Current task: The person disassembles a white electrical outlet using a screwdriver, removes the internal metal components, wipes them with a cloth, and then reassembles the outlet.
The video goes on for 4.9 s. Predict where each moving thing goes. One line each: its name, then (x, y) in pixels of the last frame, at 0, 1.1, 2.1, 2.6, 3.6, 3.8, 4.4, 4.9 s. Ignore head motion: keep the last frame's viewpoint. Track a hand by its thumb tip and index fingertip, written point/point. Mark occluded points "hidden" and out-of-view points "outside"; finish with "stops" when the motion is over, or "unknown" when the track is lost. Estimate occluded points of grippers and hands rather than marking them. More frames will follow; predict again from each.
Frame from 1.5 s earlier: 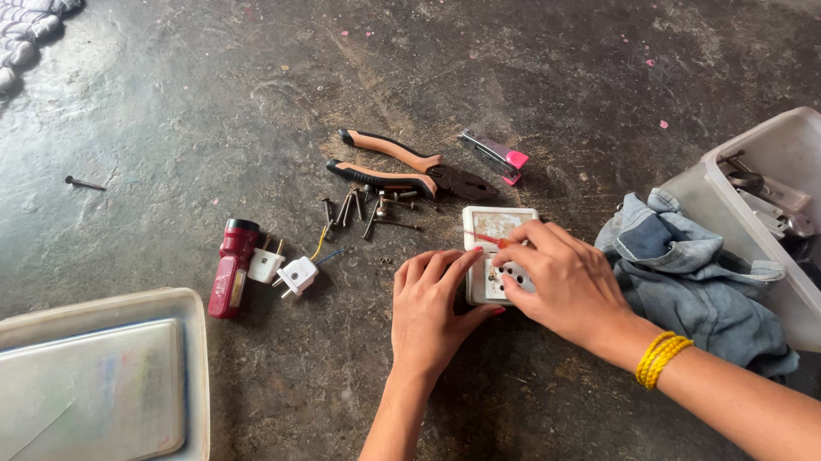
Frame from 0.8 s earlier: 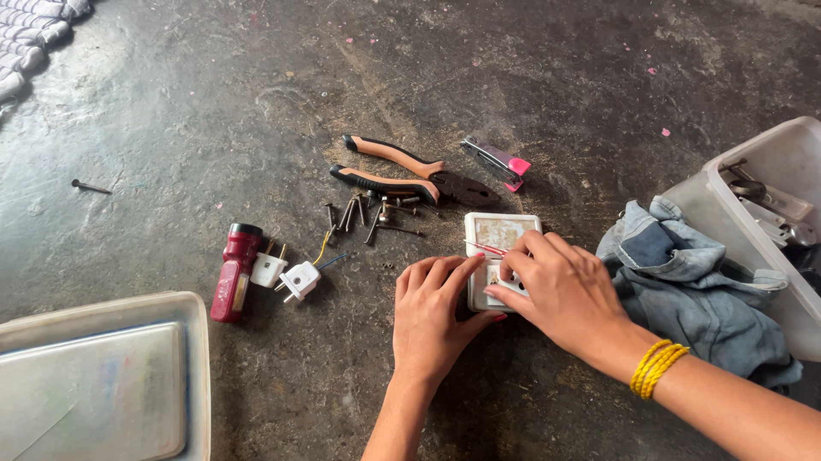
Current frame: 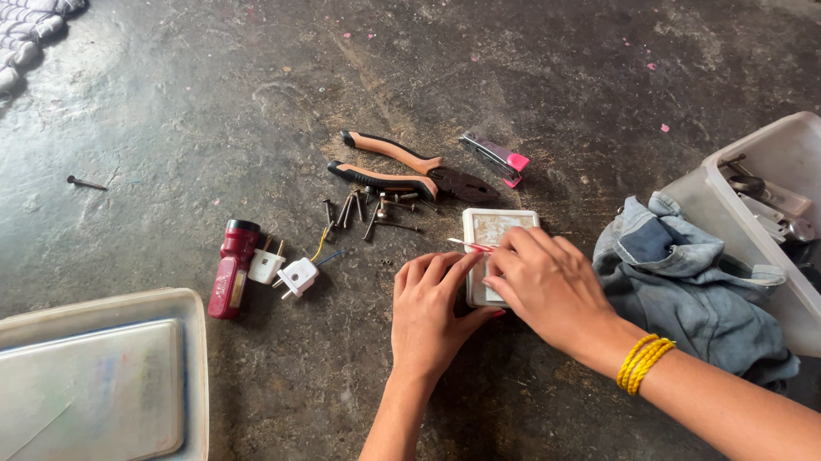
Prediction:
small red screwdriver with amber handle: (481, 247) (475, 253) (486, 250) (490, 244) (454, 276) (465, 272) (592, 269) (599, 269)
left hand: (497, 313)/(474, 251) (496, 311)/(472, 254) (497, 312)/(473, 253) (497, 315)/(474, 254) (460, 313)/(456, 297) (422, 306)/(415, 296) (501, 322)/(486, 283) (516, 313)/(491, 257)
right hand: (490, 281)/(501, 266) (490, 284)/(495, 276) (490, 288)/(503, 273) (497, 286)/(502, 269) (453, 308)/(472, 297) (467, 300)/(478, 295) (580, 281)/(575, 259) (592, 275)/(584, 263)

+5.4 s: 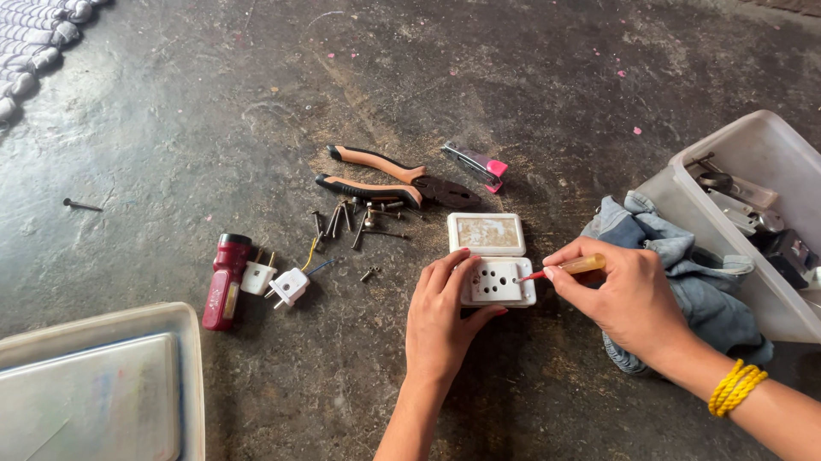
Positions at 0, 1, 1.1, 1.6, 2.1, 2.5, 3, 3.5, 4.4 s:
small red screwdriver with amber handle: (564, 269) (553, 259) (551, 258) (540, 256) (547, 258) (533, 270) (530, 268) (538, 266) (529, 269)
white hinged outlet housing: (490, 257) (490, 257) (490, 257) (490, 257) (490, 257) (490, 257) (490, 257) (490, 257) (506, 248)
left hand: (498, 313)/(473, 258) (543, 272)/(549, 236) (555, 275)/(560, 240) (560, 267)/(535, 227) (475, 307)/(453, 259) (475, 309)/(454, 258) (474, 310)/(453, 259) (475, 308)/(455, 259) (526, 310)/(455, 246)
right hand: (554, 272)/(552, 263) (549, 273)/(548, 253) (551, 271)/(547, 252) (551, 271)/(545, 252) (559, 259)/(569, 243) (541, 273)/(537, 238) (544, 263)/(565, 245) (579, 257)/(560, 244) (546, 268)/(542, 255)

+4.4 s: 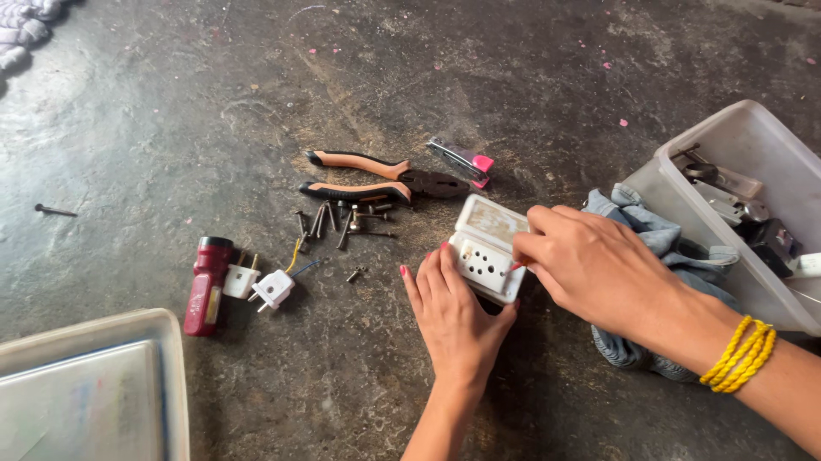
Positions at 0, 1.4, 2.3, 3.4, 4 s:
small red screwdriver with amber handle: (517, 266) (491, 273) stops
white hinged outlet housing: (493, 246) (471, 253) (468, 252) (462, 256) hidden
white socket insert: (484, 265) (470, 262) (469, 261) (467, 261) hidden
left hand: (514, 307)/(443, 243) (481, 314)/(433, 236) stops
right hand: (533, 265)/(529, 252) (504, 263)/(518, 260) (507, 268)/(497, 254) (505, 263)/(489, 231) (507, 263)/(493, 246)

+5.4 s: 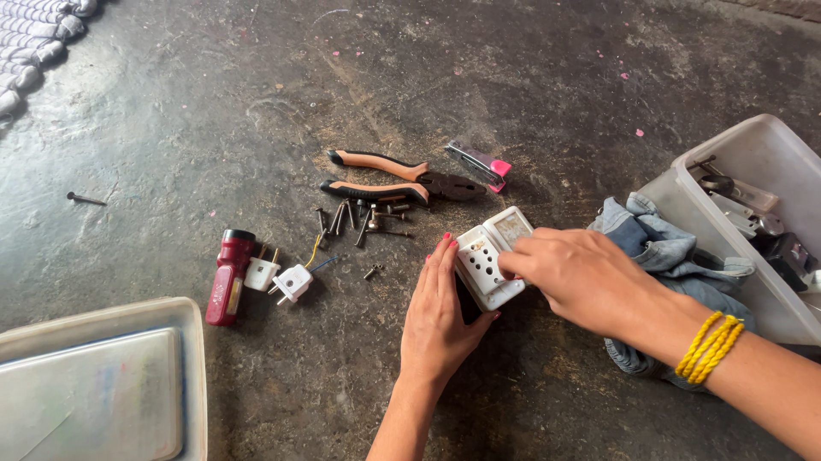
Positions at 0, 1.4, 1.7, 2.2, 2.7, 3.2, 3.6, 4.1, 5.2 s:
white hinged outlet housing: (495, 255) (503, 249) (499, 256) (517, 245) (508, 260) (502, 262) (495, 267) (499, 265) (514, 251)
white socket insert: (484, 265) (490, 271) (489, 267) (489, 259) (485, 282) (478, 283) (472, 287) (478, 285) (487, 270)
left hand: (494, 316)/(451, 238) (500, 314)/(464, 250) (505, 318)/(462, 247) (435, 254)/(481, 260) (476, 272)/(470, 264) (461, 270)/(463, 262) (453, 272)/(453, 265) (458, 265)/(464, 262) (472, 261)/(472, 256)
right hand: (540, 277)/(507, 265) (488, 298)/(512, 254) (505, 273)/(512, 241) (538, 250)/(562, 206) (534, 252)/(540, 242) (528, 256)/(538, 250) (523, 262)/(534, 255) (527, 260)/(537, 249) (540, 251)/(546, 240)

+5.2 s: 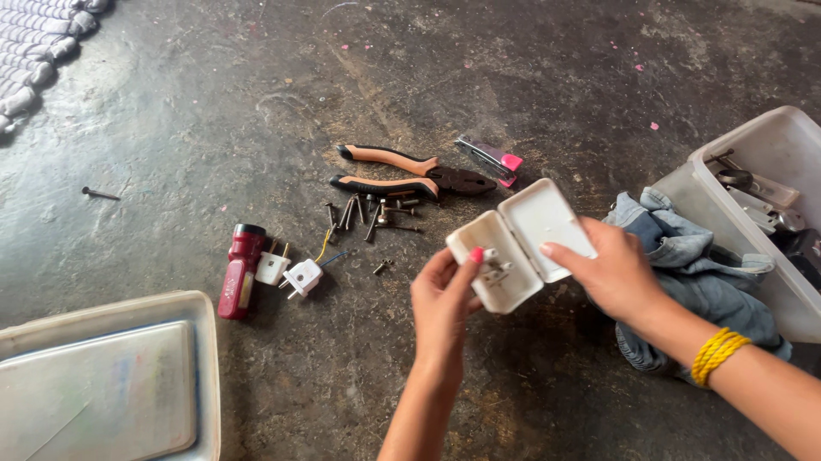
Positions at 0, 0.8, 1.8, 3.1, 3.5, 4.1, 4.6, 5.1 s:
small red screwdriver with amber handle: hidden hidden (581, 205) (582, 279) (570, 246) (580, 254) (573, 251) (565, 248)
white hinged outlet housing: (520, 246) (578, 179) (558, 230) (483, 269) (486, 266) (473, 265) (499, 264) (526, 226)
white socket insert: (493, 265) (557, 187) (541, 230) (503, 268) (505, 263) (516, 262) (457, 256) (441, 267)
left hand: (477, 255)/(477, 251) (518, 191)/(525, 178) (387, 259)/(377, 262) (501, 330)/(485, 220) (524, 317)/(474, 225) (522, 296)/(488, 239) (418, 259)/(478, 264) (408, 267)/(464, 276)
right hand: (546, 246)/(552, 235) (568, 221)/(585, 185) (547, 255)/(554, 235) (544, 270)/(543, 265) (557, 249)/(563, 272) (554, 272)/(572, 277) (523, 289)/(537, 256) (545, 269)/(555, 233)

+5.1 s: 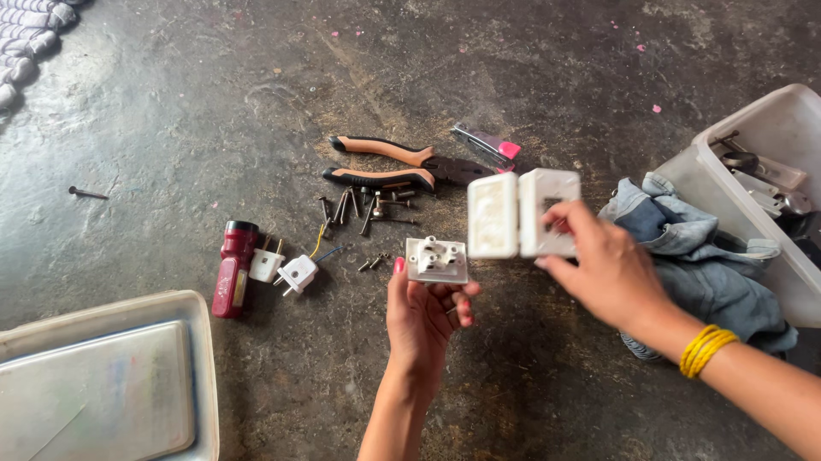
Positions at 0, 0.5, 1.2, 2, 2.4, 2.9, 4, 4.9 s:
small red screwdriver with amber handle: (563, 236) (554, 234) (562, 254) (530, 260) (507, 262) (502, 258) hidden (489, 251)
white hinged outlet housing: (522, 215) (543, 195) stops
white socket insert: (436, 260) (477, 265) (476, 278) (470, 262) stops
left hand: (402, 261)/(460, 268) (460, 286)/(448, 272) (494, 307)/(447, 276) (491, 295)/(435, 241) (474, 288)/(452, 252) stops
right hand: (543, 258)/(553, 221) (555, 247)/(543, 213) (550, 267)/(534, 220) (531, 265)/(521, 244) (511, 268)/(509, 255) (509, 260)/(511, 257) (498, 250)/(507, 242) (482, 243)/(473, 220)

